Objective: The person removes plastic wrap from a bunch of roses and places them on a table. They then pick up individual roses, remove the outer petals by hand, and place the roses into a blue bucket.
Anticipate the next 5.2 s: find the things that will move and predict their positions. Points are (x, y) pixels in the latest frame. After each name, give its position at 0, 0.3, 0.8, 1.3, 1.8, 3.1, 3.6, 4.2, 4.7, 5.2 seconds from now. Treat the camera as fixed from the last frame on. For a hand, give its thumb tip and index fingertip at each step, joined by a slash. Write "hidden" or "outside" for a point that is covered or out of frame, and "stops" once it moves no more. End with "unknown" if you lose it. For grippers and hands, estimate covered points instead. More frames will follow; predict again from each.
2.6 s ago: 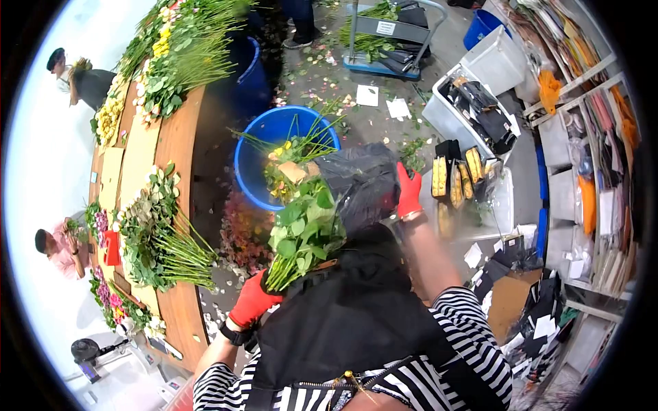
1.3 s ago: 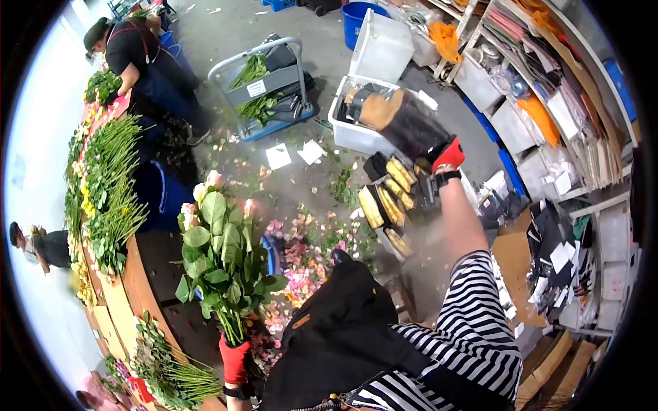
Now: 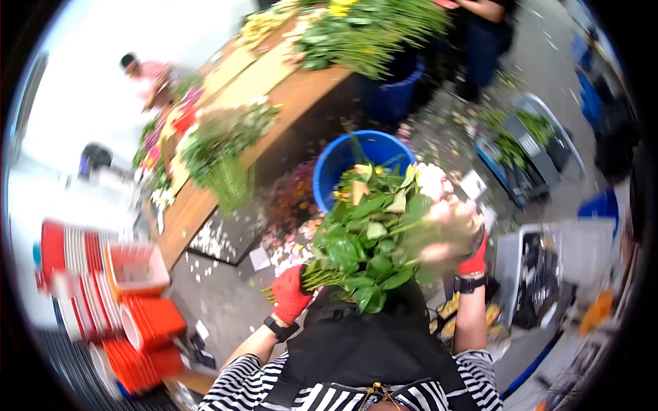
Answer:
bunch of pale roses: (372, 241) (276, 198) (188, 154) (214, 157) (210, 152) (197, 162) stops
wooden chair: hidden hidden hidden hidden hidden hidden (321, 363) (321, 363) (315, 355) (297, 303)
left hand: (316, 281)/(306, 268) (259, 267)/(248, 258) (200, 186)/(199, 183) (212, 178)/(202, 195) (204, 177)/(207, 175) (180, 194)/(178, 194) (172, 200)/(165, 192) (233, 230)/(237, 218) (226, 226)/(229, 211) (208, 227)/(212, 214)
right hand: (473, 216)/(455, 210) (376, 206)/(360, 212) (257, 173)/(253, 182) (246, 156)/(260, 158) (215, 163)/(223, 164) (231, 202)/(245, 196) (307, 278)/(315, 280) (299, 348)/(304, 348) (300, 340)/(304, 340) (288, 279)/(291, 279)

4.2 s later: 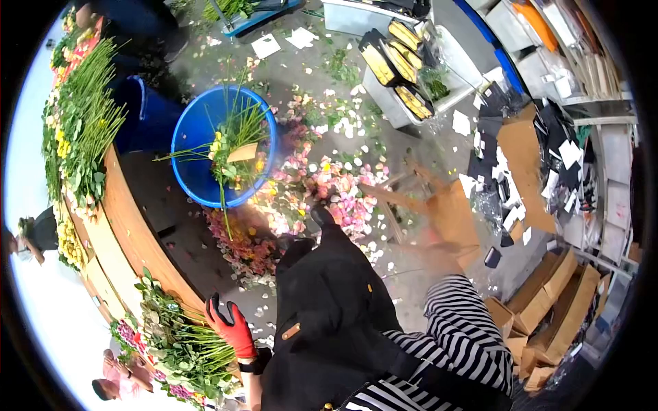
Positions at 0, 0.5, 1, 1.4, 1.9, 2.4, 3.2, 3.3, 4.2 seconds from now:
wooden chair: (442, 221) (425, 223) (346, 237) (293, 236) (279, 232) hidden hidden hidden hidden
left hand: (232, 307)/(215, 298) (239, 317)/(220, 310) (244, 341)/(228, 333) (225, 342)/(214, 338) (198, 373)/(191, 378) (211, 372)/(217, 381) (211, 351)/(207, 362) (211, 353)/(206, 363) (209, 362)/(212, 366)
right hand: (416, 244)/(417, 238) (404, 242)/(405, 238) (319, 249)/(321, 245) (274, 246)/(278, 243) (271, 231)/(276, 226) (259, 243)/(265, 238) (190, 298)/(186, 292) (195, 295)/(191, 289) (209, 319)/(205, 316)

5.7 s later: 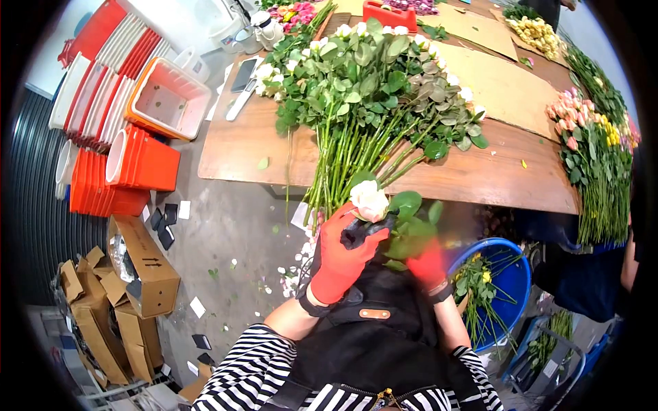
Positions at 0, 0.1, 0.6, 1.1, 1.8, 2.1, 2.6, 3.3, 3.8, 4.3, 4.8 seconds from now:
pale long-stem rose: (386, 214) (382, 213) (373, 217) (365, 220) (380, 218) (370, 205) (368, 199) (365, 209) (379, 208) (426, 221) (412, 226)
left hand: (378, 235)/(363, 213) (376, 234)/(363, 216) (373, 223)/(344, 204) (365, 227)/(347, 199) (351, 238)/(350, 218) (340, 221)/(343, 205) (334, 216)/(337, 194) (343, 207)/(341, 183) (340, 209)/(331, 188) (409, 234)/(413, 210) (402, 244)/(402, 216)
right hand: (405, 253)/(410, 235) (402, 251)/(407, 232) (393, 250)/(398, 233) (409, 251)/(417, 214) (405, 249)/(408, 236) (404, 247)/(405, 236) (410, 254)/(413, 244) (417, 254)/(419, 234) (452, 231)/(461, 215) (476, 244)/(489, 220) (432, 240)/(446, 210)

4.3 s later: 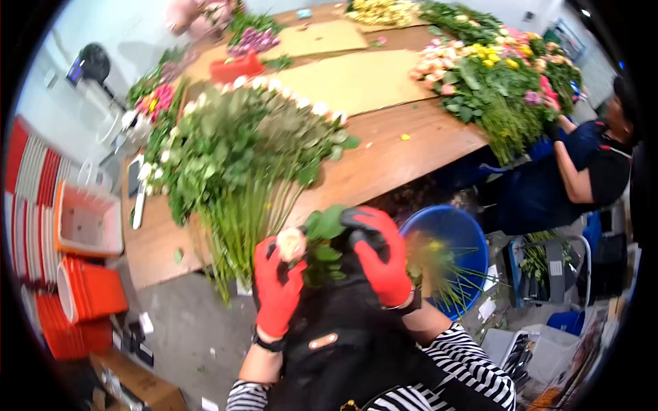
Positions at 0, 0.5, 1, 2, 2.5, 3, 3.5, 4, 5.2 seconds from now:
pale long-stem rose: (306, 249) (305, 257) (312, 255) (296, 252) (295, 251) (274, 244) (232, 207) (388, 124) (392, 122)
left hand: (299, 266)/(288, 246) (301, 276)/(283, 255) (306, 275)/(291, 254) (296, 269)/(269, 255) (295, 268)/(273, 254) (250, 264)/(233, 248) (159, 233)/(162, 203) (291, 233)/(275, 208) (317, 241)/(301, 225)
right hand: (356, 246)/(354, 220) (315, 264)/(308, 234) (305, 261)/(306, 238) (314, 253)/(301, 227) (294, 265)/(294, 249) (326, 248)/(328, 220) (340, 262)/(335, 242) (409, 180)/(419, 163) (354, 188)/(351, 190)

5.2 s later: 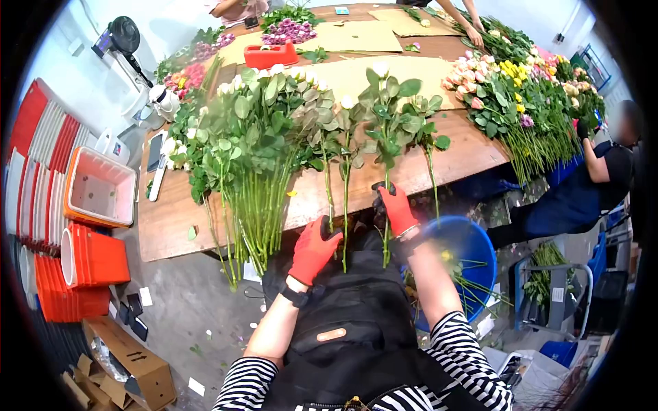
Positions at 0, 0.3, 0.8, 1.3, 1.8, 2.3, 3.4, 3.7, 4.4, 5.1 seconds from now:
pale long-stem rose: (389, 123) (389, 137) (343, 202) (389, 242) (385, 221) (360, 221) (371, 236) (390, 239) (436, 170) (401, 128)
pale long-stem rose: (382, 134) (381, 144) (310, 231) (349, 262) (358, 248) (326, 240) (331, 256) (357, 270) (331, 252) (329, 234)
left hand: (338, 235)/(323, 217) (325, 223)/(317, 204) (333, 248)/(328, 230) (373, 274)/(361, 236) (372, 257)/(340, 232) (342, 254)/(328, 227) (357, 269)/(348, 239) (376, 279)/(359, 242) (336, 244)/(331, 235) (338, 229)/(325, 230)
right hand: (380, 187)/(376, 189) (395, 212)/(392, 209) (390, 272)/(391, 259) (392, 277)/(392, 268) (387, 280)/(389, 271) (387, 277)/(390, 263) (400, 266)/(407, 223) (376, 274)/(375, 226) (442, 131)/(436, 123) (384, 147)/(383, 126)

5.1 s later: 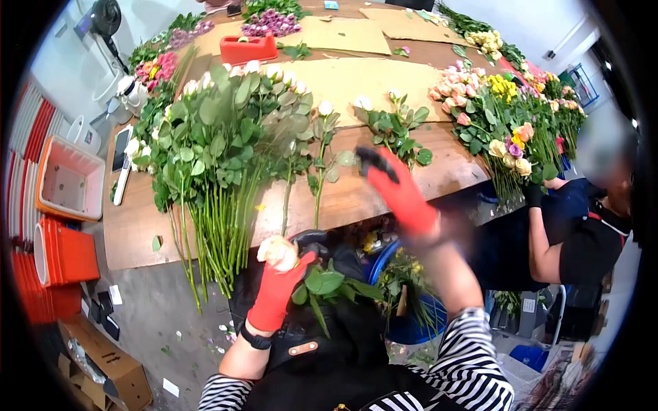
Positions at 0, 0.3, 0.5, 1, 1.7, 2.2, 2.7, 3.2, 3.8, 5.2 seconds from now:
pale long-stem rose: (300, 267) (326, 269) (333, 273) (318, 278) (323, 289) (332, 286) (331, 295) (325, 286) (300, 277) (416, 128)
left hand: (310, 261)/(295, 263) (338, 283)/(330, 255) (331, 295)/(321, 261) (304, 294)/(298, 265) (307, 298)/(305, 272) (316, 303)/(311, 275) (323, 307)/(308, 280) (303, 301)/(302, 275) (280, 286)/(284, 268) (332, 266)/(328, 262)
right hand: (367, 175)/(367, 148) (320, 292)/(324, 239) (323, 290)/(330, 239) (355, 279)/(353, 249) (343, 298)/(342, 277) (384, 277)/(370, 261) (339, 291)/(342, 276) (381, 302)/(372, 289) (371, 292)/(360, 261) (416, 219)/(426, 212)

